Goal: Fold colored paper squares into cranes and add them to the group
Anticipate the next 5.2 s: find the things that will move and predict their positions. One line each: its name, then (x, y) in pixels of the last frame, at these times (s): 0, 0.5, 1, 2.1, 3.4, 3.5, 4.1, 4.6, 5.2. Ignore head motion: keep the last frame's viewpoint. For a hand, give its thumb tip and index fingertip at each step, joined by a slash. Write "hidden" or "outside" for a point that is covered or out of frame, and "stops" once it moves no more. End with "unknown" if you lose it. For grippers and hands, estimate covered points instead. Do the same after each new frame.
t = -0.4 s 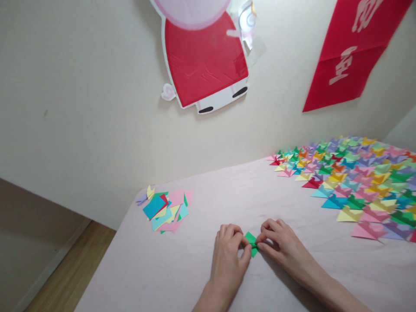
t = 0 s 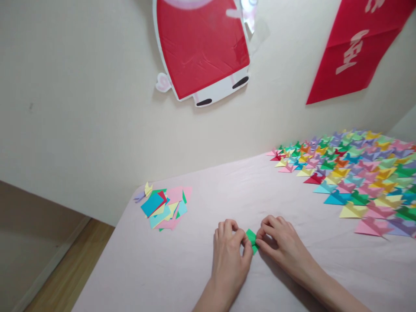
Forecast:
left hand: (245, 241)/(247, 246) (244, 242)/(247, 246) (244, 242)/(248, 244) (241, 249)/(247, 243) (244, 246)/(246, 237) (245, 244)/(241, 227) (250, 264)/(262, 250) (252, 262)/(261, 248) (251, 268)/(259, 261)
right hand: (257, 238)/(259, 243) (258, 239)/(259, 244) (257, 238)/(258, 244) (264, 240)/(254, 241) (256, 248)/(255, 247) (259, 245)/(255, 246) (267, 243)/(259, 242) (266, 244)/(263, 250) (260, 234)/(260, 241)

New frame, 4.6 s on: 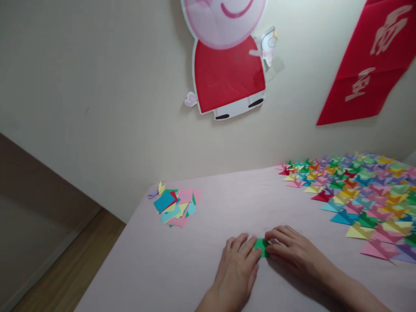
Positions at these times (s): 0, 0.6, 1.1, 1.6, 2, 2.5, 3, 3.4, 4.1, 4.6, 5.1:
left hand: (255, 265)/(265, 253) (254, 271)/(261, 266) (260, 274)/(263, 254) (261, 273)/(263, 251) (264, 277)/(263, 253) (262, 275)/(263, 254) (258, 276)/(259, 256) (268, 277)/(263, 253) (258, 257)/(258, 250) (252, 250)/(256, 255) (249, 246)/(251, 248)
right hand: (270, 251)/(267, 256) (264, 241)/(264, 248) (264, 242)/(264, 247) (264, 242)/(264, 247) (265, 240)/(267, 246) (267, 248)/(265, 247) (272, 246)/(264, 246) (270, 246)/(267, 247) (267, 246)/(264, 252) (267, 250)/(262, 251) (261, 242)/(262, 249)

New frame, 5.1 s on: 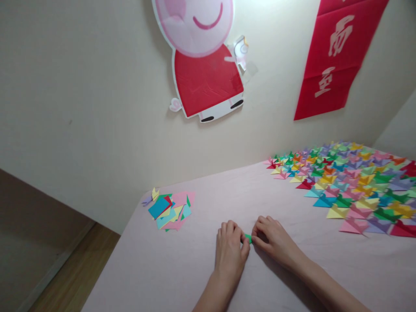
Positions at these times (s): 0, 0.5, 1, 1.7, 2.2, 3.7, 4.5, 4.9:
green origami paper: (248, 238) (248, 238) (249, 238) (248, 237) (251, 239) (243, 242) (237, 245) (237, 245)
left hand: (243, 239)/(245, 241) (243, 237)/(244, 240) (242, 238)/(244, 237) (243, 238)/(244, 237) (242, 239)/(244, 238) (235, 250)/(244, 237) stops
right hand: (253, 234)/(255, 240) (253, 235)/(255, 239) (254, 234)/(254, 238) (254, 235)/(253, 237) (261, 237)/(254, 237) (259, 238)/(251, 238) (247, 242)/(243, 246) (247, 242)/(243, 245)

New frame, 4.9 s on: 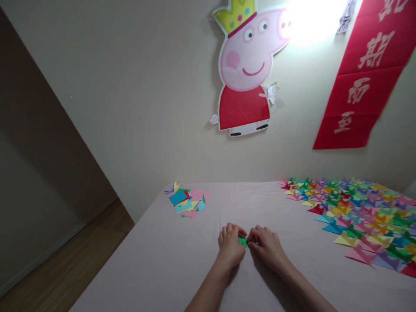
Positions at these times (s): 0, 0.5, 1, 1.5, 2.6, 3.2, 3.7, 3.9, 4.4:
green origami paper: (243, 242) (246, 233) (249, 216) (251, 214) (252, 222) stops
left hand: (240, 246)/(246, 237) (243, 228)/(245, 232) (246, 213)/(245, 215) (245, 216)/(246, 214) (247, 219)/(251, 220) (243, 223)/(250, 222) (243, 227)/(252, 224) (246, 225)/(252, 225) (249, 222)/(249, 224)
right hand: (253, 241)/(249, 243) (254, 234)/(252, 237) (250, 215)/(253, 222) (254, 213)/(255, 220) (253, 217)/(254, 221) (256, 221)/(254, 223) (256, 224)/(253, 228) (256, 224)/(253, 228) (257, 222)/(257, 226)

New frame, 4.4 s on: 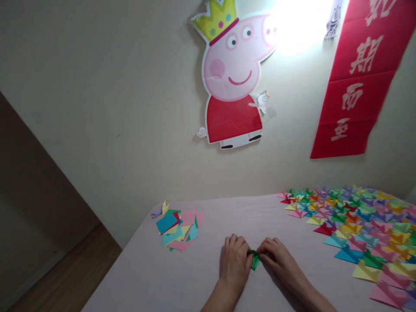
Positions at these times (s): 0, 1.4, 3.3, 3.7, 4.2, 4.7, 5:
green origami paper: (254, 258) (250, 260) (250, 247) (251, 250) (251, 252) (247, 255) (246, 254)
right hand: (259, 253)/(259, 258) (257, 254)/(253, 255) (253, 246)/(246, 246) (249, 242)/(248, 248) (253, 242)/(250, 244) (253, 247)/(248, 249) (253, 252)/(247, 253)

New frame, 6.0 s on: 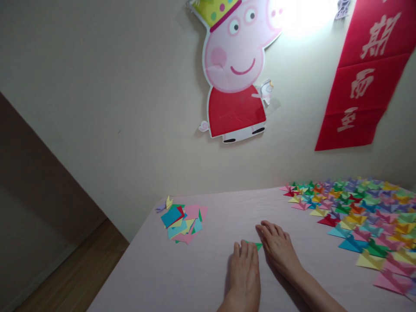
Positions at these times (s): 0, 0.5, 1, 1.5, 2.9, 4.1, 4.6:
green origami paper: (258, 247) (250, 249) (248, 244) (251, 247) (251, 251) (258, 262) (257, 261)
left hand: (251, 261)/(254, 245) (247, 267)/(248, 251) (251, 265)/(253, 248) (251, 265)/(251, 251) (247, 260)/(251, 251) (246, 258)/(257, 256) (251, 269)/(259, 261)
right hand: (264, 236)/(255, 228) (259, 238)/(254, 227) (259, 239)/(253, 226) (264, 235)/(256, 226) (261, 249)/(250, 248) (255, 241)/(255, 246) (271, 269)/(262, 269)

